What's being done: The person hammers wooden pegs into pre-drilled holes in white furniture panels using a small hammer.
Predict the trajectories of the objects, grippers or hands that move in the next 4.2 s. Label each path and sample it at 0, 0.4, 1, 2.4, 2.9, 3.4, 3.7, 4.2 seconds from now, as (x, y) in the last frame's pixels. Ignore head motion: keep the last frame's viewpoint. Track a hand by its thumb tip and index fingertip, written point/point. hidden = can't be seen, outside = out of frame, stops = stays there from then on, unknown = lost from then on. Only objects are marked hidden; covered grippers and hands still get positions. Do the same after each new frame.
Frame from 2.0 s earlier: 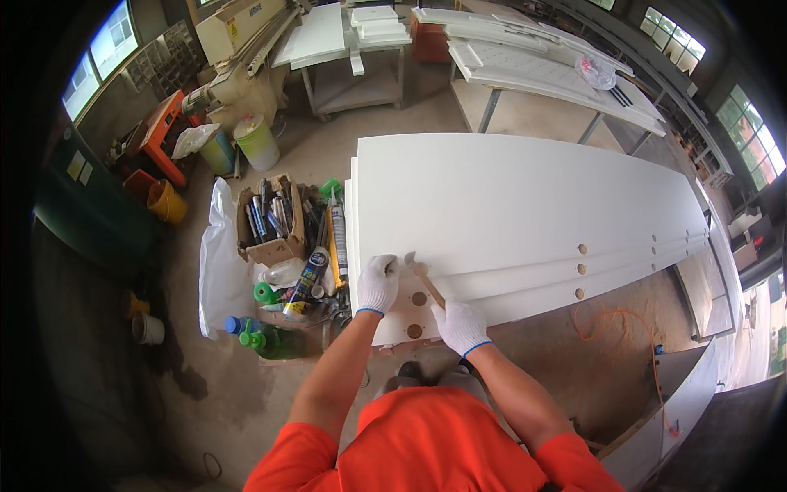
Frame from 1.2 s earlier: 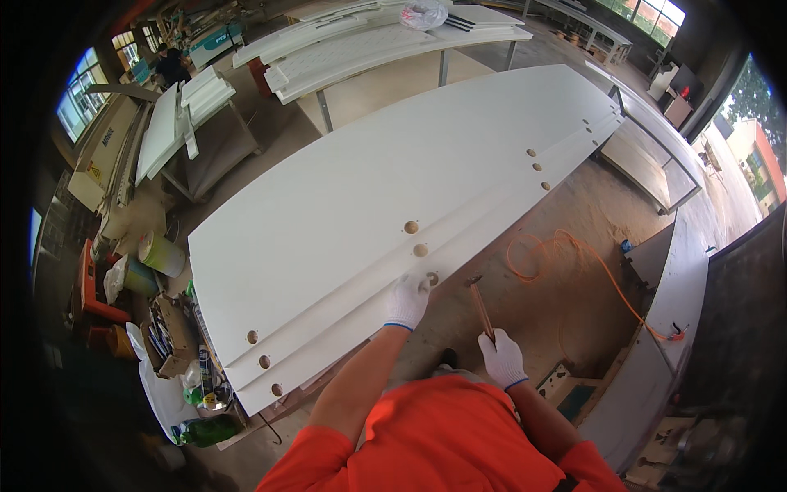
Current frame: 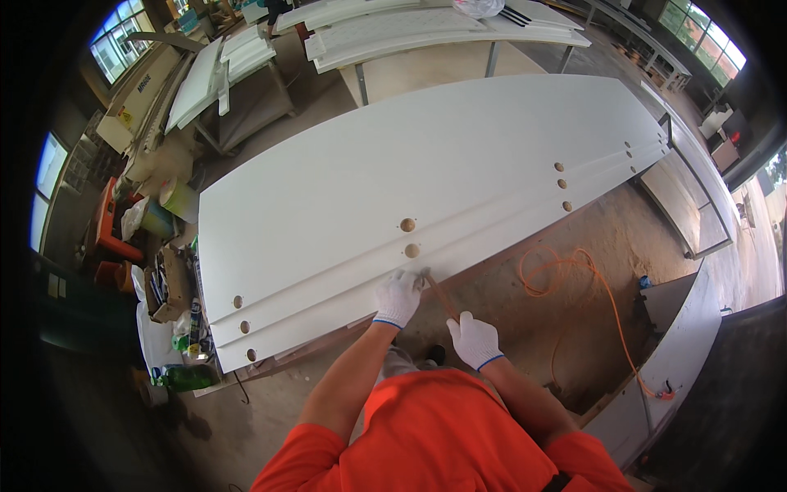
small wooden-handled hammer: (443, 299) (446, 300) (432, 308) (432, 310) (457, 294) (439, 270) stops
left hand: (419, 281)/(415, 282) (398, 291)/(397, 288) (402, 290)/(400, 290) (393, 268)/(394, 263) (414, 249)/(415, 248) (416, 250)/(412, 250) (416, 251)/(411, 251) (405, 251)/(402, 250)
right hand: (449, 323)/(463, 328) (450, 320)/(465, 324) (437, 328)/(452, 332) (438, 328)/(454, 332) (453, 318)/(464, 326) (443, 292)/(456, 301) (442, 294)/(454, 304) (442, 290)/(456, 297)

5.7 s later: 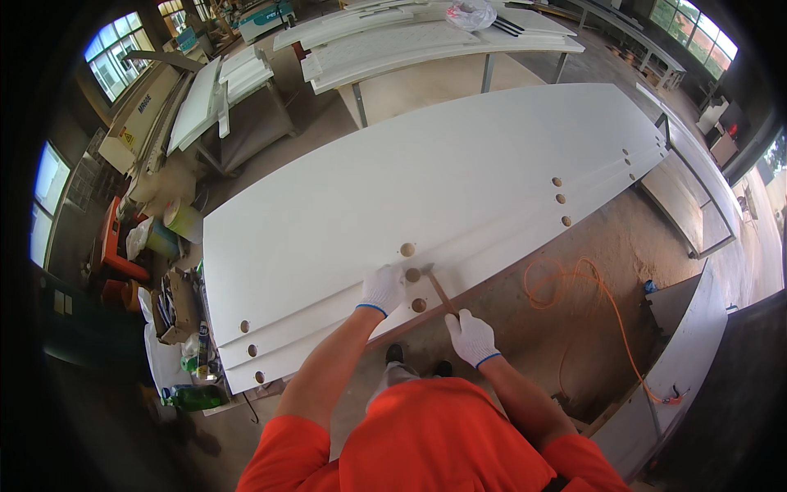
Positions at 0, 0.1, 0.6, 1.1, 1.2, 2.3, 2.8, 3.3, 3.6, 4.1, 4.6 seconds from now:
small wooden-handled hammer: (441, 295) (436, 293) (428, 292) (427, 294) (441, 285) (384, 326) (422, 323) (498, 298) (469, 281) (460, 239) (455, 256)
thin white strip of pegs: hidden hidden hidden hidden hidden hidden (220, 269) (472, 322) (452, 302) (424, 273) (401, 251)
left hand: (401, 278)/(398, 276) (399, 279)/(397, 275) (394, 286)/(393, 273) (399, 286)/(397, 273) (412, 290)/(405, 279) (218, 308)/(218, 309) (213, 273)/(216, 276) (462, 314)/(457, 303) (465, 293)/(460, 285) (370, 250)/(370, 247) (402, 254)/(402, 252)
right hand: (448, 316)/(460, 322) (444, 314)/(457, 319) (436, 313)/(451, 317) (437, 313)/(455, 316) (443, 306)/(459, 309) (366, 356)/(391, 343) (398, 348)/(402, 352) (467, 326)/(474, 319) (464, 311)/(473, 310) (461, 272)/(468, 280) (462, 278)/(469, 286)

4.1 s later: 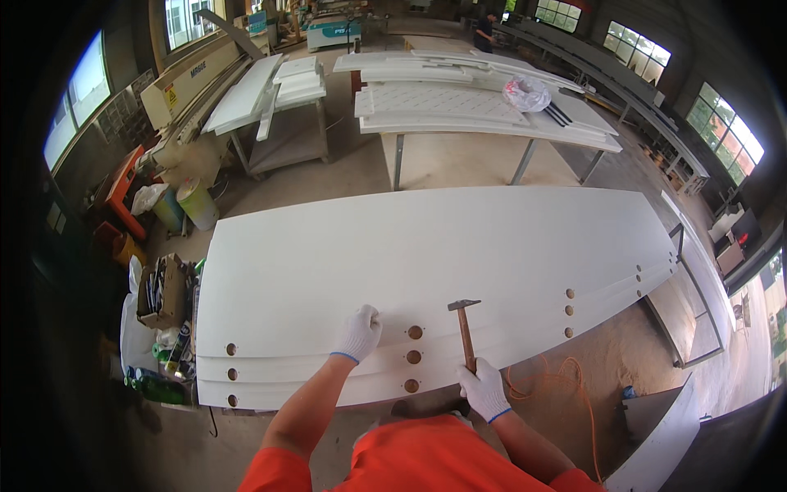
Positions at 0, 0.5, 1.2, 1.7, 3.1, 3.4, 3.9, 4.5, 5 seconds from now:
small wooden-handled hammer: (466, 337) (455, 348) (447, 349) (450, 348) (430, 350) (428, 352) (428, 356) (427, 347) (523, 356)
thin white strip of pegs: (423, 362) (406, 331) (409, 334) (409, 334) (392, 335) (393, 335) (392, 338) hidden hidden
left hand: (375, 320)/(375, 317) (406, 335)/(406, 332) (406, 335)/(404, 335) (404, 338)/(404, 336) (388, 338)/(388, 338) (389, 339)/(388, 340) (388, 338)/(389, 337) (378, 329)/(377, 327) (495, 334)/(493, 330)
right hand: (459, 368)/(462, 375) (456, 372)/(460, 379) (448, 372)/(458, 377) (447, 371)/(459, 376) (431, 373)/(445, 379) (431, 372)/(445, 377) (431, 371)/(446, 376) (428, 369)/(444, 373) (521, 378)/(525, 381)

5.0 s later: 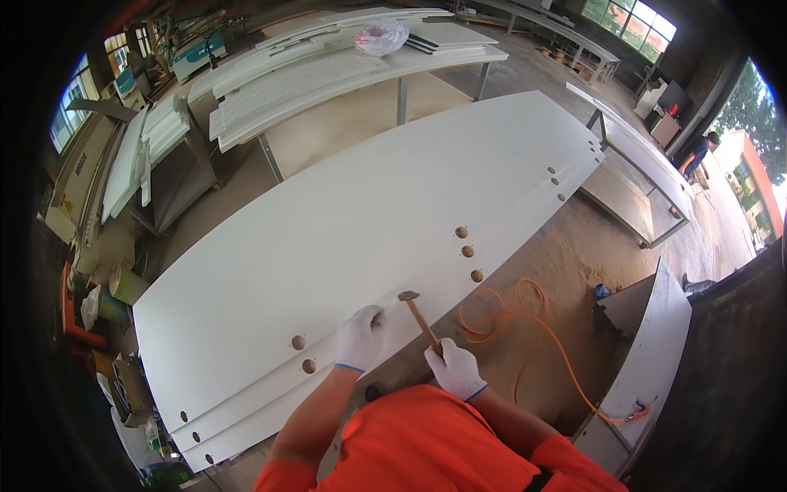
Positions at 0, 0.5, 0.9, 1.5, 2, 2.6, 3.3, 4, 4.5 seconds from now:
small wooden-handled hammer: (423, 326) (523, 297) (496, 283) (494, 288) (500, 283) (500, 262) (513, 250) (518, 257) (526, 260)
left hand: (378, 315)/(377, 311) (467, 277)/(463, 280) (466, 279)/(463, 280) (467, 279)/(464, 281) (466, 279)/(463, 282) (470, 275)/(458, 275) (508, 275)/(508, 276) (517, 293)/(516, 288) (516, 300)/(514, 295)
right hand: (428, 352)/(438, 351) (524, 320)/(522, 321) (507, 302)/(513, 306) (506, 304)/(513, 308) (508, 305)/(516, 308) (503, 286)/(503, 287) (515, 279)/(509, 281) (526, 292)/(525, 294) (529, 297)/(530, 301)

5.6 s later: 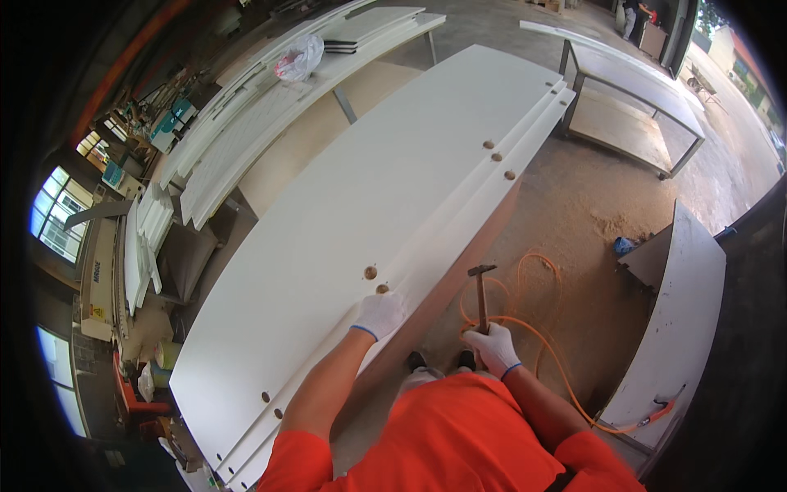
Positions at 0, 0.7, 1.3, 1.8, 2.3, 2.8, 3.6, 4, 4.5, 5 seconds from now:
small wooden-handled hammer: (482, 301) (463, 305) (442, 296) (426, 315) (428, 314) (431, 314) (440, 318) (439, 318) (434, 319) (430, 316)
right hand: (466, 337)/(470, 341) (454, 336)/(462, 341) (448, 325)/(460, 325) (442, 335)/(457, 331) (444, 333)/(459, 331) (444, 335)/(460, 334) (449, 339)/(462, 340) (448, 342)/(461, 342) (444, 341)/(457, 340) (445, 336)/(457, 334)

